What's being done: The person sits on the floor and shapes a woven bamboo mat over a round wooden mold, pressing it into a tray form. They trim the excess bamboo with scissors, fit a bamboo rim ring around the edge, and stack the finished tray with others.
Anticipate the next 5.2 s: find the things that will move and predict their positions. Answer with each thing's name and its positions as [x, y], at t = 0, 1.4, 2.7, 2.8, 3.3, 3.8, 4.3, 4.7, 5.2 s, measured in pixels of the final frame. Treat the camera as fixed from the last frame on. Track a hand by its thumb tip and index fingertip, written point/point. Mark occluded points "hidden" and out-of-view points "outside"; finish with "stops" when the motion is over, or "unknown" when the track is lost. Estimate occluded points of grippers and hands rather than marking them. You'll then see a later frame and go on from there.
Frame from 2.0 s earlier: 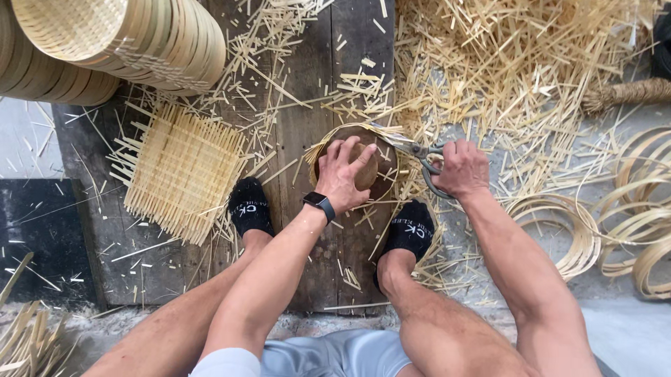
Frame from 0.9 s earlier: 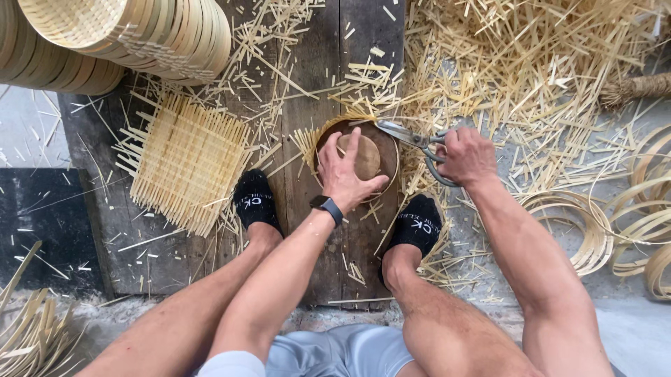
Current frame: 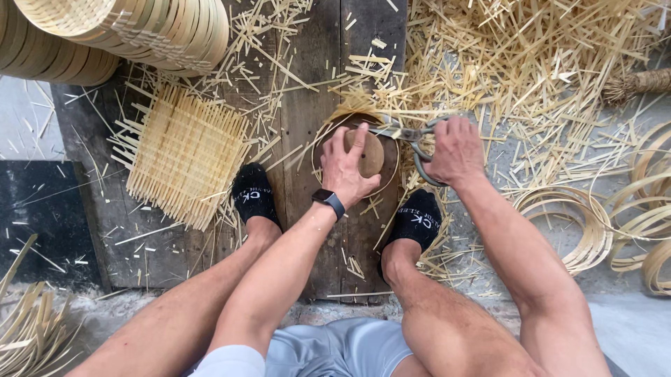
large metal scissors: [411, 135] [436, 134] [467, 122] stops
round wooden mold: [359, 154] [353, 158] [360, 173] [362, 168] [359, 162] [401, 172] [475, 164] [475, 155] [476, 157]
round woven bamboo tray: [356, 154] [353, 159] [361, 171] [362, 168] [359, 162] [362, 153] [334, 138] outside outside
left hand: [377, 178]/[366, 121] [367, 186]/[379, 143] [332, 154]/[323, 148] [330, 153]/[323, 146] [333, 175]/[335, 176] [326, 135]/[336, 135] [370, 160]/[360, 136] [189, 21]/outside outside/[120, 2]
right hand: [432, 151]/[450, 139] [445, 146]/[456, 141] [399, 173]/[400, 174] [403, 171]/[400, 171] [393, 178]/[390, 180] [418, 172]/[406, 149] [457, 163]/[497, 145] [458, 156]/[500, 135] [459, 160]/[502, 140]

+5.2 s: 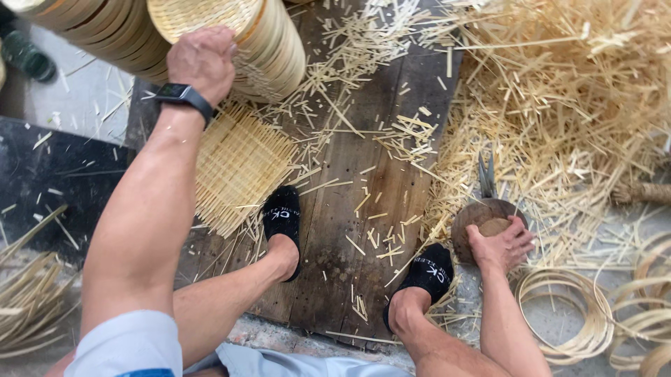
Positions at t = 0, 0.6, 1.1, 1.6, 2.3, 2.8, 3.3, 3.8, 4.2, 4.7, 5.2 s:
round wooden mold: [490, 231] [459, 210] [381, 197] [382, 192] [388, 181] [388, 181] [388, 181] hidden hidden hidden hidden
round woven bamboo tray: [204, 8] [213, 24] stops
woven bamboo mat: [237, 168] [237, 168] [232, 167] [216, 123] [223, 151] [233, 152] [200, 134] [394, 186] [387, 189] [386, 190] [376, 188]
left hand: [226, 40]/[228, 44] [383, 172]/[372, 157] [268, 205]/[237, 158] [191, 149]/[189, 147] [233, 161]/[229, 151] [264, 199]/[220, 166] [190, 151]/[181, 156] [358, 237]/[376, 219] [346, 190]/[340, 182] [362, 226]/[395, 205] [354, 242]/[381, 210]
right hand: [471, 231]/[514, 220] [502, 219]/[479, 198] [415, 219]/[408, 223] [422, 220]/[413, 222] [430, 212]/[422, 213] [427, 215]/[422, 217] [429, 214]/[424, 215] [442, 201]/[434, 193] [424, 214]/[425, 204] [421, 212]/[422, 205] [522, 294]/[540, 299]

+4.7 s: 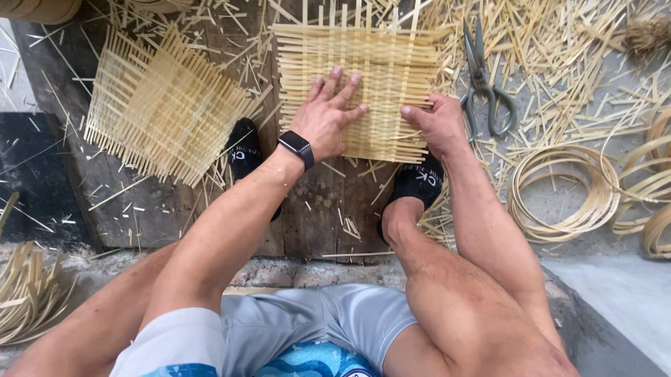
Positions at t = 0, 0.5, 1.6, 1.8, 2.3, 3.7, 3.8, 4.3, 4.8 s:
woven bamboo mat: [356, 92] [342, 91] [359, 89] stops
thin bamboo rim ring: hidden [563, 206] [466, 246] [399, 265] [392, 222] [370, 148] [364, 144] [359, 83] [359, 90]
left hand: [337, 141]/[371, 108] [332, 161]/[355, 118] [433, 160]/[439, 148] [343, 79]/[369, 175] [315, 91]/[327, 155] [341, 77]/[321, 97] [337, 73]/[320, 96] [299, 65]/[298, 64] [315, 88]/[306, 81]
right hand: [402, 111]/[403, 101] [524, 178]/[543, 179] [478, 156]/[513, 149] [361, 201]/[379, 194] [342, 169]/[351, 159] [431, 94]/[418, 135] [434, 90]/[418, 129] [412, 76]/[416, 69] [411, 85]/[412, 72]

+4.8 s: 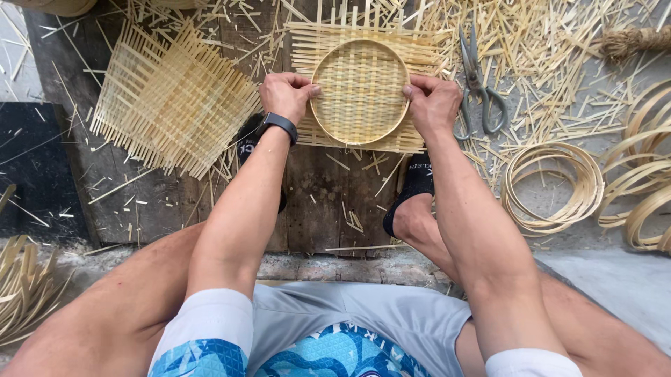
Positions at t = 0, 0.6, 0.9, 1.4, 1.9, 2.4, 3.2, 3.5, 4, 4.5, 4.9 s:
large metal scissors: [475, 84] [475, 84] [475, 84] [475, 84] [475, 84] [475, 84] [475, 84] [475, 84] [468, 107] [441, 117] [431, 117]
round wooden mold: hidden hidden hidden hidden hidden hidden hidden [374, 69] [347, 94] [356, 101] [358, 98]
woven bamboo mat: [362, 89] [362, 89] [362, 89] [366, 78] [367, 79] [369, 81] [362, 98] [379, 89] [353, 92] [361, 96] [361, 93]
thin bamboo rim ring: [360, 91] [360, 93] [362, 88] [366, 89] [368, 93] [367, 95] [361, 99] [373, 85] [346, 98] [355, 102] [356, 100]
left hand: [318, 88]/[310, 82] [316, 90]/[310, 84] [317, 93]/[311, 87] [359, 51]/[352, 37] [363, 50]/[361, 41] [363, 48]/[361, 50] [370, 72]/[366, 47] [356, 118]/[359, 102] [381, 103]/[337, 56] [383, 129]/[377, 69] [388, 123]/[355, 66]
right hand: [408, 87]/[409, 76] [407, 86]/[409, 78] [409, 80]/[411, 74] [335, 156]/[347, 79] [332, 143]/[333, 99] [340, 144]/[340, 102] [503, 50]/[514, 69] [512, 107]/[517, 107] [464, 138]/[474, 126] [422, 132]/[420, 142] [417, 139]/[444, 148]

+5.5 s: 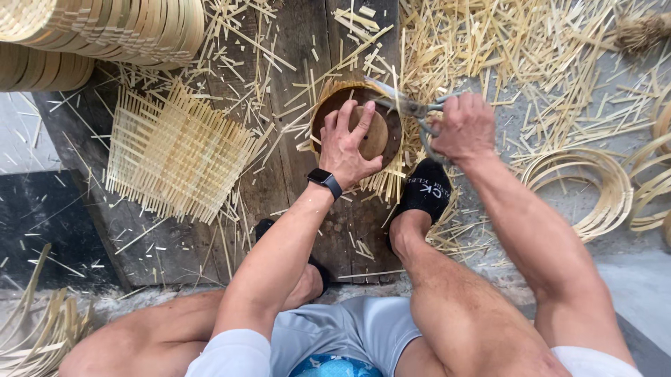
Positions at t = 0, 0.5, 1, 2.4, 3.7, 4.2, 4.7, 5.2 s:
large metal scissors: [416, 109] [418, 109] [425, 112] [410, 109] [422, 106] [474, 83] [503, 75] [503, 75]
round wooden mold: [359, 128] [351, 128] [357, 131] [360, 135] [357, 138] [357, 141] [360, 152] [357, 146]
woven bamboo mat: [358, 129] [351, 129] [357, 132] [358, 133] [356, 139] [356, 142] stops
thin bamboo rim ring: [358, 128] [351, 128] [357, 131] [358, 133] [356, 139] [356, 142] stops
left hand: [378, 161]/[375, 102] [370, 165]/[368, 104] [372, 166]/[380, 115] [374, 170]/[379, 119] [366, 171]/[372, 118] [372, 163]/[347, 97] [378, 108]/[370, 101] [315, 103]/[310, 124]
right hand: [446, 119]/[459, 117] [441, 118]/[457, 120] [449, 119]/[459, 116] [429, 130]/[454, 117] [443, 111]/[459, 117] [460, 98]/[478, 105] [394, 145]/[398, 146] [391, 158]/[400, 155]

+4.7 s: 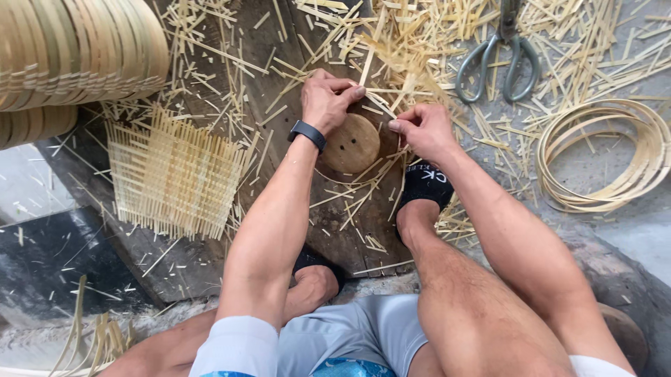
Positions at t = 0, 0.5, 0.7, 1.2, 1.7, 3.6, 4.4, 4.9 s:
round wooden mold: [351, 141] [349, 135] [350, 134] [346, 112] [361, 124] [319, 108] [324, 136] hidden
woven bamboo mat: [353, 136] [350, 134] [350, 133] [348, 114] [345, 111] hidden hidden hidden
thin bamboo rim ring: [353, 136] [350, 134] [350, 133] [348, 114] [345, 111] hidden hidden hidden
woven bamboo mat: [187, 176] [187, 176] [187, 176] [187, 176] [187, 176] [187, 176] [252, 112] [335, 101]
left hand: [365, 88]/[357, 82] [299, 95]/[300, 117] [310, 131]/[302, 124] [335, 147]/[339, 144] [338, 143]/[325, 114] [69, 55]/[38, 39] [272, 154]/[274, 141] [291, 121]/[259, 109]
right hand: [391, 124]/[396, 124] [390, 140]/[400, 134] [391, 134]/[395, 133] [390, 128]/[394, 134] [358, 144]/[392, 90] [385, 110]/[378, 113] [410, 83]/[391, 88] [373, 102]/[375, 85]

